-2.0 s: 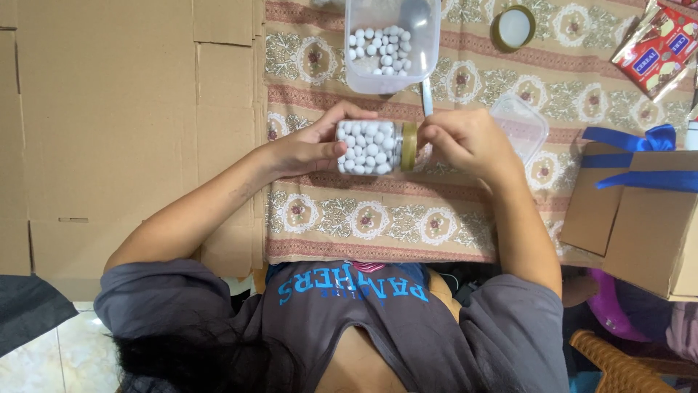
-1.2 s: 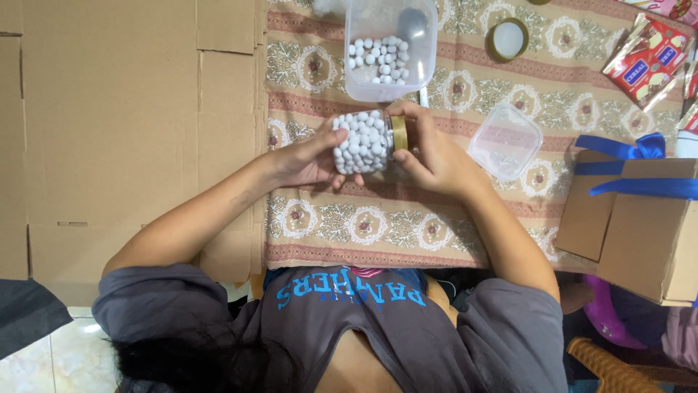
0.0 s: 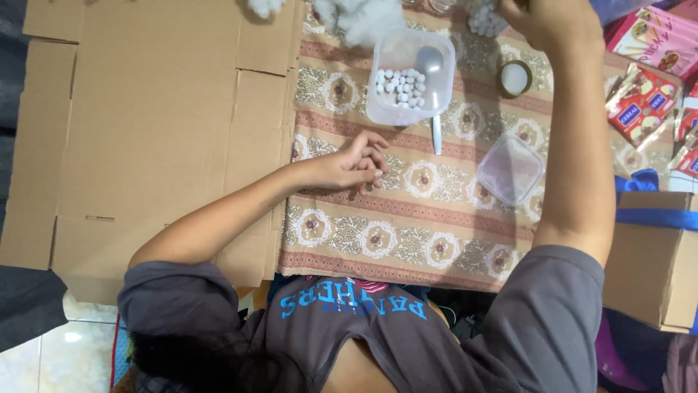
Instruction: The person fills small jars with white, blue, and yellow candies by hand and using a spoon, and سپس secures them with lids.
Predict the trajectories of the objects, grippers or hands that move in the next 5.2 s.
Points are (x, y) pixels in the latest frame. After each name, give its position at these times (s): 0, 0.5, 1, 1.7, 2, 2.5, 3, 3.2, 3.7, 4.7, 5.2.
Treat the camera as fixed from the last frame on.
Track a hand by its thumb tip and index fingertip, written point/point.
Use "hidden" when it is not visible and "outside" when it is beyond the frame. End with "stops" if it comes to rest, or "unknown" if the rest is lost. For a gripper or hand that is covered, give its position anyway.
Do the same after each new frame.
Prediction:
plastic tub of white candies: (410, 77) (410, 77) (410, 77) (410, 77) (410, 77) (400, 80) (409, 77) (407, 87) (417, 92) hidden hidden
clear square lid of the white-candy tub: (510, 170) (510, 170) (510, 170) (509, 168) (518, 148) (405, 67) (413, 69) (410, 80) (423, 84) hidden hidden
left hand: (379, 176)/(384, 148) (375, 177)/(383, 153) (373, 169)/(384, 156) (373, 157)/(381, 152) (362, 142)/(371, 138) (394, 76)/(380, 36) (395, 51)/(387, 48) (387, 55)/(372, 58) (395, 87)/(373, 95) (355, 101)/(360, 106) (353, 103)/(361, 106)

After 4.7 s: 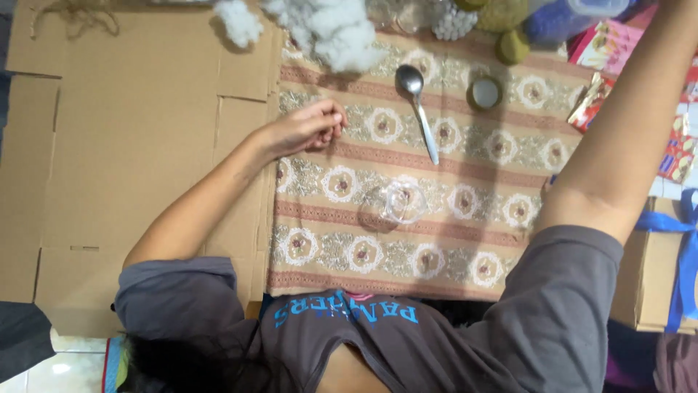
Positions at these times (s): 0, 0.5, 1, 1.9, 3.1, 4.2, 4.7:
small clear open jar: (398, 203) (398, 203) (398, 203) (398, 203) (398, 203) (393, 183) (383, 178)
plastic tub of blue candies: (563, 19) (563, 19) (492, 53) (377, 108) (397, 122) (399, 112) (399, 112)
clear square lid of the blue-candy tub: (594, 5) (594, 5) (518, 40) (375, 104) (477, 166) stops
metal spoon: (419, 111) (419, 111) (419, 111) (419, 111) (410, 76) (434, 124) (444, 114)
left hand: (335, 117)/(341, 121) (334, 118)/(342, 121) (338, 120)/(343, 122) (370, 154)/(361, 83) (375, 175)/(366, 79) (360, 185)/(383, 185) (365, 212)/(367, 158)

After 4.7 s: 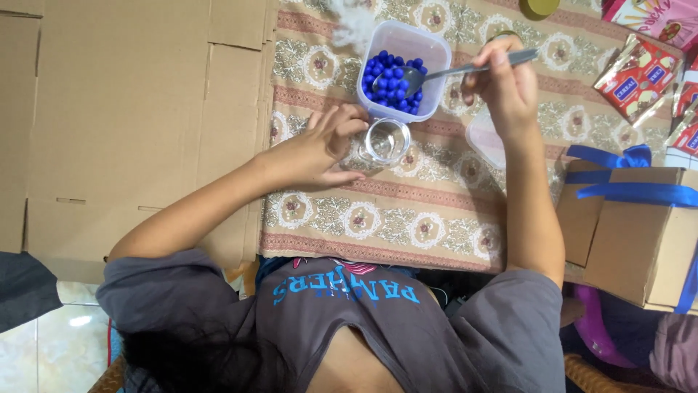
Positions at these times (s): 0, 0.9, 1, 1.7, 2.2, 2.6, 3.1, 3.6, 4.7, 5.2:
small clear open jar: (383, 144) (380, 140) (382, 141) (374, 141) (376, 139) (372, 134) stops
metal spoon: (453, 71) (431, 132) (460, 112) (434, 76) (454, 75) (431, 119) (448, 67) (439, 83) (429, 119) (440, 117)
left hand: (362, 181)/(367, 122) (358, 166)/(360, 121) (357, 169)/(358, 119) (353, 172)/(355, 122) (356, 172)/(354, 128) (355, 166)/(362, 119) (356, 170)/(362, 118) (356, 170)/(361, 118) (354, 166)/(358, 117) (337, 180)/(348, 112)
right hand: (495, 52)/(479, 64) (468, 144)/(451, 143) (517, 117)/(491, 123) (481, 74)/(456, 78) (517, 60)/(495, 75) (481, 122)/(454, 128) (499, 89)/(476, 88) (495, 78)/(470, 84) (490, 134)/(466, 131) (507, 120)/(480, 121)

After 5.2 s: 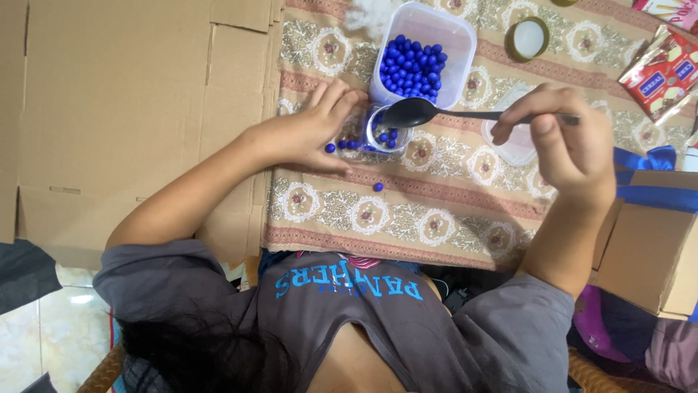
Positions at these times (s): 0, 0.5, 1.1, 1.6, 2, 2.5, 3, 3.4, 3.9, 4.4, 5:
small clear open jar: (385, 131) (385, 131) (385, 131) (385, 131) (385, 131) (385, 131) (400, 132) stops
metal spoon: (469, 115) (441, 186) (418, 171) (417, 170) (430, 172) (466, 148) (454, 66) (477, 70) (519, 76) (491, 134) (435, 52)
left hand: (348, 174)/(361, 102) (331, 161)/(350, 133) (340, 167)/(360, 151) (345, 173)/(363, 161) (348, 168)/(375, 153) (379, 173)/(361, 80) (382, 162)/(369, 84) (377, 159)/(376, 110) (380, 157)/(380, 109) (378, 159)/(374, 116) (373, 159)/(378, 111)
right hand: (542, 119)/(509, 118) (487, 174)/(474, 176) (464, 177)/(448, 170) (460, 173)/(441, 167) (492, 177)/(472, 173) (546, 139)/(521, 140) (509, 77)/(482, 72) (549, 59)/(520, 62) (623, 59)/(583, 63) (557, 152)/(528, 133) (467, 84)/(457, 74)

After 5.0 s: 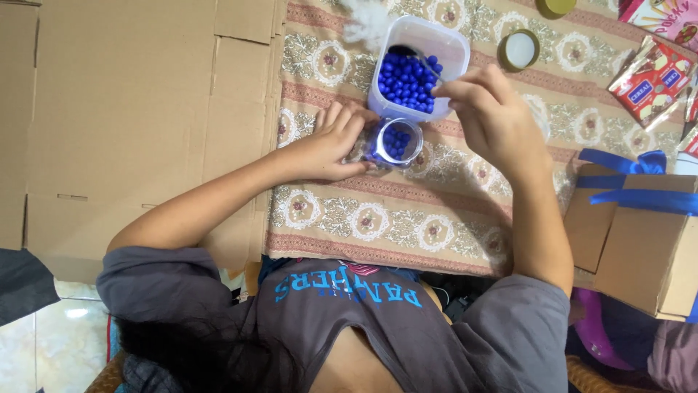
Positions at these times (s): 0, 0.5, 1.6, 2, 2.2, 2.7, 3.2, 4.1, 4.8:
metal spoon: (429, 68) (465, 73) (447, 137) (440, 82) (449, 87) (477, 68) (504, 105) (449, 74) (470, 74)
right hand: (460, 97)/(450, 88) (528, 58)/(504, 62) (509, 153)/(482, 150) (489, 88)/(465, 86) (502, 80)/(476, 84) (549, 50)/(527, 56) (599, 77)/(566, 82) (504, 80)/(478, 72) (562, 49)/(530, 56)

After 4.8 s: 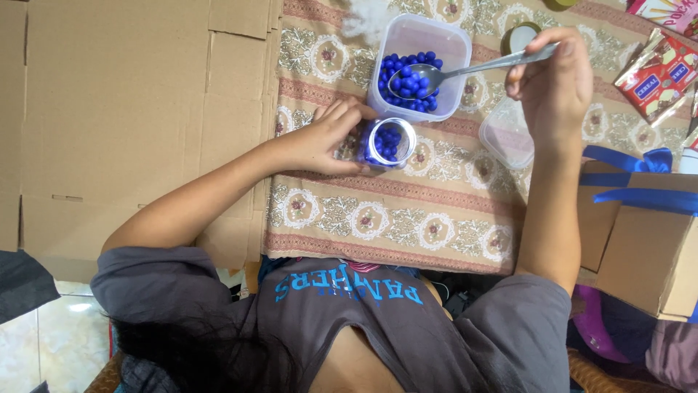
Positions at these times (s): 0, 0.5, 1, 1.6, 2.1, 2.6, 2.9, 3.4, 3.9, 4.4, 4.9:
metal spoon: (469, 69) (504, 97) (482, 110) (455, 94) (452, 77) (493, 88) (468, 118) (444, 75) (469, 72) (487, 103) (463, 70)
right hand: (564, 44)/(532, 50) (614, 68)/(574, 72) (597, 126)/(561, 113) (521, 81)/(496, 83) (541, 51)/(513, 57) (602, 68)/(567, 69) (567, 123)/(537, 110) (509, 73)/(479, 71) (559, 46)/(530, 50) (592, 87)/(552, 86) (508, 96)/(493, 96)

